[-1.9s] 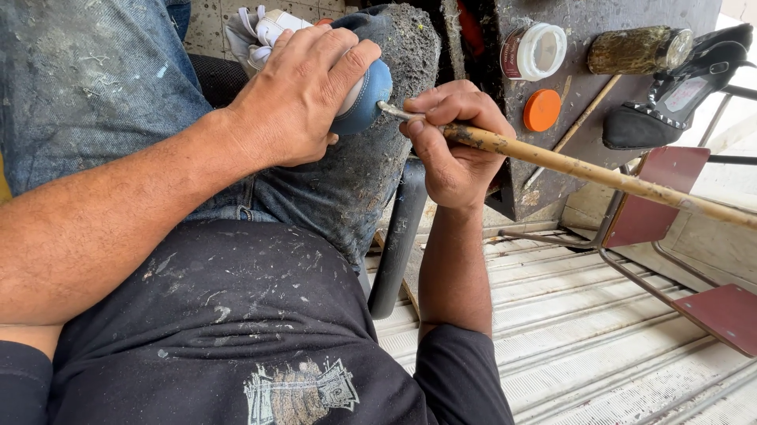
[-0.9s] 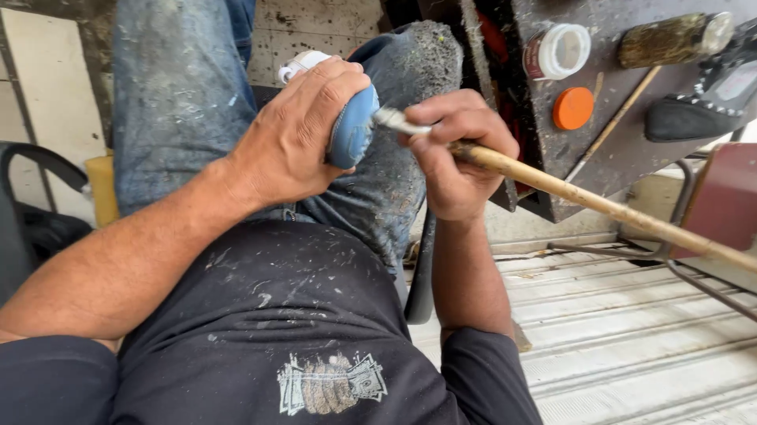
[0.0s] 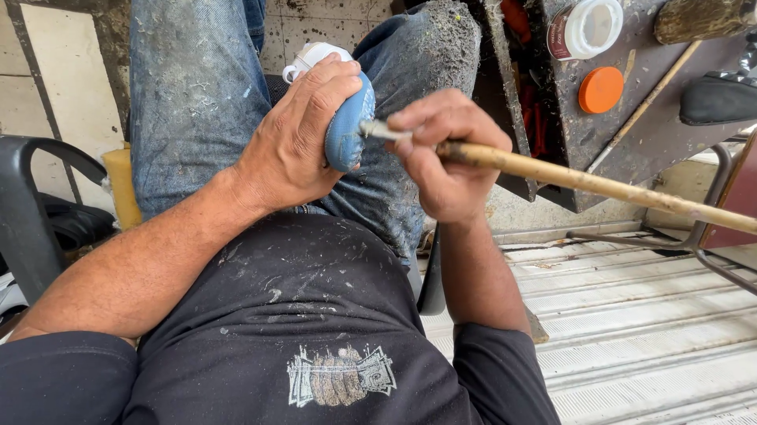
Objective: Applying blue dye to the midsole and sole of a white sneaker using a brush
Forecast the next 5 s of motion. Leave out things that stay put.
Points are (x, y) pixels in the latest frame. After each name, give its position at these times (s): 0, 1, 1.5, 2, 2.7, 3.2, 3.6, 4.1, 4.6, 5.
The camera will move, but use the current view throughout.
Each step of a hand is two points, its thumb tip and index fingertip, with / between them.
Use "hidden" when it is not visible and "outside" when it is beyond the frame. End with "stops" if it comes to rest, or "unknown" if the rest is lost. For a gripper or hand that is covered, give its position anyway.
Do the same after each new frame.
white sneaker with blue toe and black heel: (335, 99) (334, 100) (342, 106) (318, 98) (364, 165) stops
long wooden-handled brush: (562, 176) (568, 174) (585, 178) outside outside (689, 158) (644, 162) (648, 179) (660, 158) (636, 197)
left hand: (368, 148)/(357, 83) (353, 140)/(364, 82) (351, 166)/(374, 90) (300, 164)/(346, 54) (399, 71)/(436, 110) (413, 71)/(453, 80) (422, 79)/(448, 82) (426, 77)/(445, 80) (429, 70)/(451, 73) (418, 77)/(443, 78)
right hand: (400, 136)/(416, 145) (399, 150)/(416, 156) (406, 146)/(421, 150) (657, 55)/(661, 44) (658, 39)/(682, 37) (672, 118)/(605, 107) (495, 110)/(519, 105) (466, 124)/(493, 126) (485, 98)/(506, 104) (450, 132)/(477, 135)

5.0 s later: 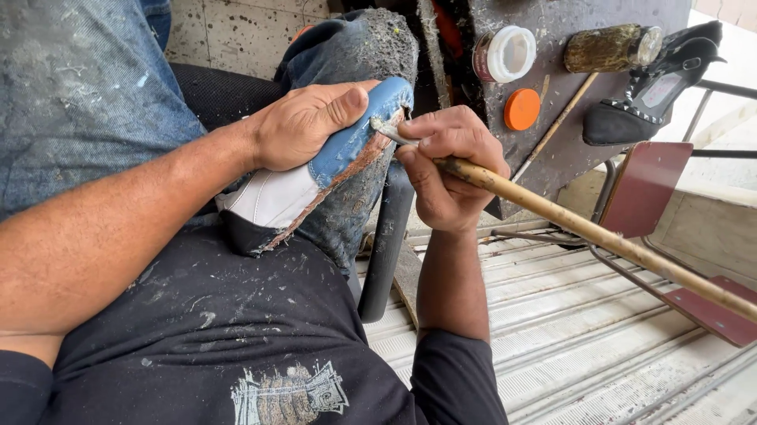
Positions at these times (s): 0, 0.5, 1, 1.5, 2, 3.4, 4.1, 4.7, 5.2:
white sneaker with blue toe and black heel: (310, 175) (306, 178) (308, 178) (314, 179) (295, 181) (301, 184) stops
long wooden-handled brush: (565, 218) (584, 167) (581, 128) (591, 140) (723, 78) (529, 213) (525, 190) (522, 262) (539, 166)
left hand: (365, 88)/(389, 90) (376, 98)/(399, 93) (359, 97)/(387, 92) (366, 97)/(391, 89) (353, 76)/(372, 105) (354, 86)/(346, 129) (348, 87)/(343, 135) (348, 90)/(351, 130) (353, 87)/(335, 132)
right hand: (399, 148)/(425, 153) (438, 111)/(462, 118) (460, 98)/(473, 101) (411, 153)/(433, 151) (527, 56)/(532, 48) (400, 152)/(412, 155) (380, 161)/(405, 161) (365, 185)/(386, 189) (423, 112)/(439, 115)

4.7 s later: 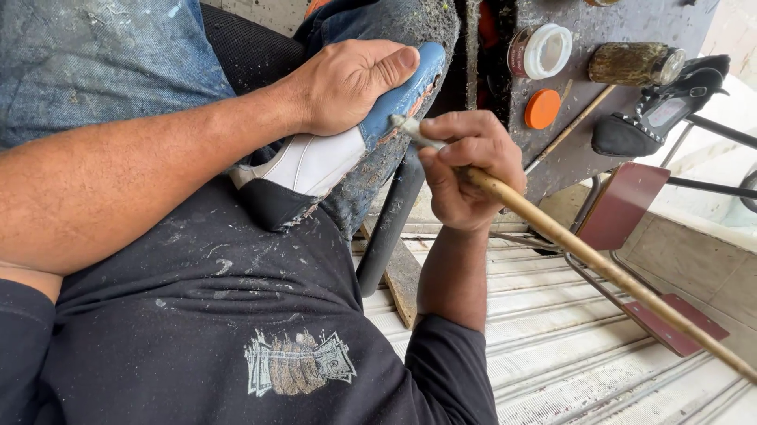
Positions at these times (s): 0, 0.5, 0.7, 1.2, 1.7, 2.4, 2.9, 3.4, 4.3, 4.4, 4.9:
white sneaker with blue toe and black heel: (343, 144) (342, 147) (343, 147) (345, 146) (344, 145) (344, 143) (341, 141) (348, 135) (344, 138) (345, 138) (342, 112)
long wooden-handled brush: (572, 243) (586, 158) (592, 143) (610, 156) (605, 174) (583, 167) (594, 163) (618, 160) (563, 179) (609, 192) (740, 128)
left hand: (415, 53)/(400, 97) (418, 51)/(385, 96) (417, 52)/(383, 96) (418, 51)/(379, 92) (416, 53)/(394, 99) (420, 51)/(400, 101) (407, 43)/(383, 91) (402, 34)/(408, 76) (403, 40)/(383, 90) (397, 48)/(412, 58) (306, 123)/(350, 56)
right hand: (425, 150)/(442, 158) (481, 89)/(496, 94) (485, 80)/(504, 85) (480, 96)/(497, 100) (462, 115)/(478, 122) (437, 129)/(472, 125) (443, 126)/(468, 125) (467, 93)/(489, 104) (375, 181)/(402, 180) (459, 152)/(476, 166) (586, 56)/(599, 53)

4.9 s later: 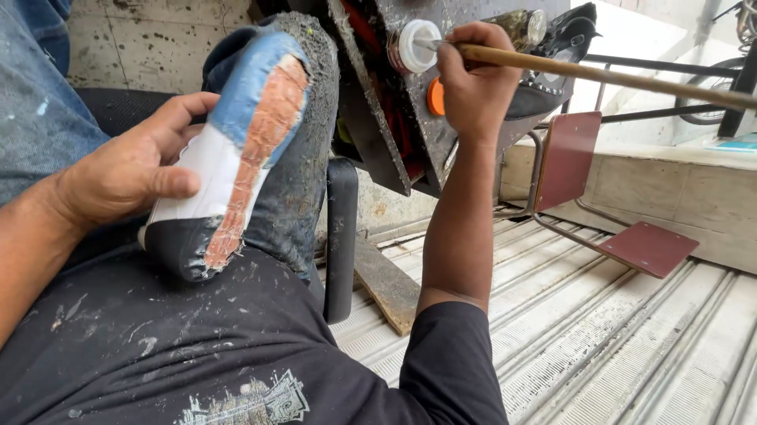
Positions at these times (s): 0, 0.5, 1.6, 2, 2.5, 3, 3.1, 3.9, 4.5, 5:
white sneaker with blue toe and black heel: (232, 159) (246, 138) (255, 118) (256, 119) (258, 120) (262, 126) (262, 127) (259, 129) (250, 151) (259, 155)
long wooden-handled brush: (589, 73) (594, 73) (458, 179) (485, 141) (459, 145) (453, 241) (451, 255) (489, 235) (491, 212) (473, 227)
left hand: (189, 183)/(228, 104) (226, 126)/(254, 79) (251, 96)/(272, 56) (255, 104)/(272, 60) (254, 102)/(268, 57) (266, 118)/(273, 60) (267, 120)/(275, 61) (259, 128)/(271, 64) (222, 118)/(263, 107) (220, 207)/(213, 141)
right hand: (445, 45)/(452, 40) (479, 37)/(491, 45) (326, 121)/(351, 121) (333, 106)/(357, 100) (313, 128)/(338, 130) (286, 190)/(309, 187) (283, 193)/(305, 194) (307, 146)/(329, 151) (319, 144)/(342, 148) (329, 155)/(350, 158)

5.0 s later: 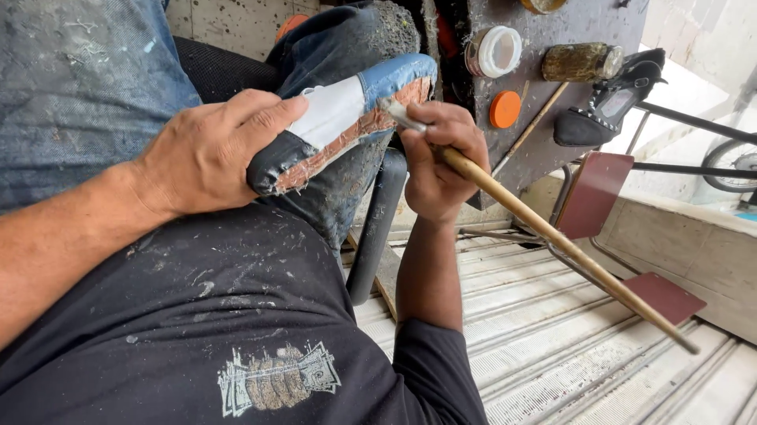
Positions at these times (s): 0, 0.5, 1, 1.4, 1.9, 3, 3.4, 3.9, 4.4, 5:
white sneaker with blue toe and black heel: (336, 120) (337, 123) (340, 120) (328, 83) (348, 71) (374, 69) (382, 75) stops
long wooden-handled brush: (539, 224) (568, 223) (584, 229) (541, 65) (611, 89) (644, 128) (597, 179) (526, 211) (562, 203) (553, 205)
small white-rimmed jar with red label: (493, 52) (493, 52) (493, 52) (495, 42) (517, 61) stops
left hand: (288, 164)/(299, 99) (255, 151)/(306, 118) (283, 164)/(302, 106) (265, 152)/(285, 65) (295, 139)/(305, 31) (337, 120)/(333, 30) (359, 123)/(340, 48) (359, 129)/(350, 61) (347, 119)/(348, 69) (332, 113)/(354, 72)
right hand: (411, 132)/(429, 138) (407, 128)/(426, 133) (450, 163)/(464, 175) (482, 56)/(530, 50) (565, 86)/(559, 89) (588, 81)/(586, 87) (596, 142)/(580, 152) (416, 160)/(440, 149) (434, 135)/(456, 134) (425, 145)/(450, 147)

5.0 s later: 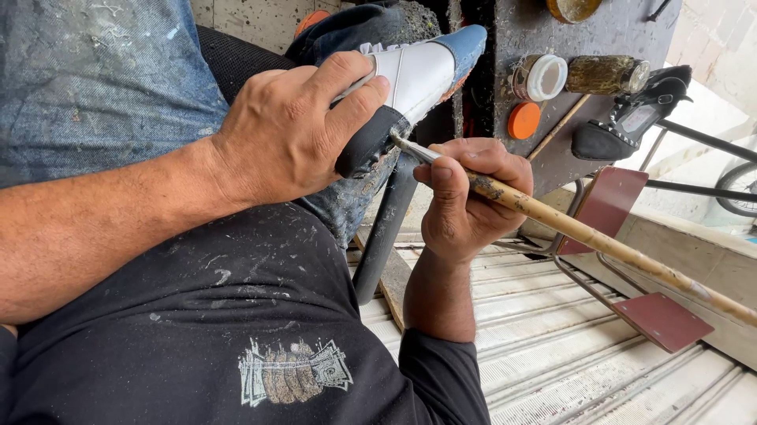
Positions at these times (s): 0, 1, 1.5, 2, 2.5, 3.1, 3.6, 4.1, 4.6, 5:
white sneaker with blue toe and black heel: (407, 90) (403, 89) (407, 90) (400, 85) (395, 83) (392, 82) (388, 78) (394, 78) (385, 56) (335, 28)
long wooden-handled brush: (574, 228) (575, 250) (588, 244) (607, 213) (643, 172) (597, 211) (594, 224) (558, 254) (707, 172) (714, 133)
left hand: (356, 118)/(382, 80) (361, 121)/(377, 77) (362, 119)/(376, 81) (359, 124)/(362, 80) (355, 121)/(356, 78) (360, 127)/(356, 77) (358, 121)/(354, 71) (371, 138)/(358, 70) (348, 128)/(348, 11) (313, 97)/outside
right hand: (448, 158)/(473, 161) (444, 156)/(469, 160) (445, 150)/(470, 155) (493, 93)/(511, 100) (525, 62)/(535, 68) (439, 122)/(461, 127) (467, 95)/(480, 116) (381, 172)/(414, 177) (579, 93)/(592, 92) (574, 79)/(589, 79)

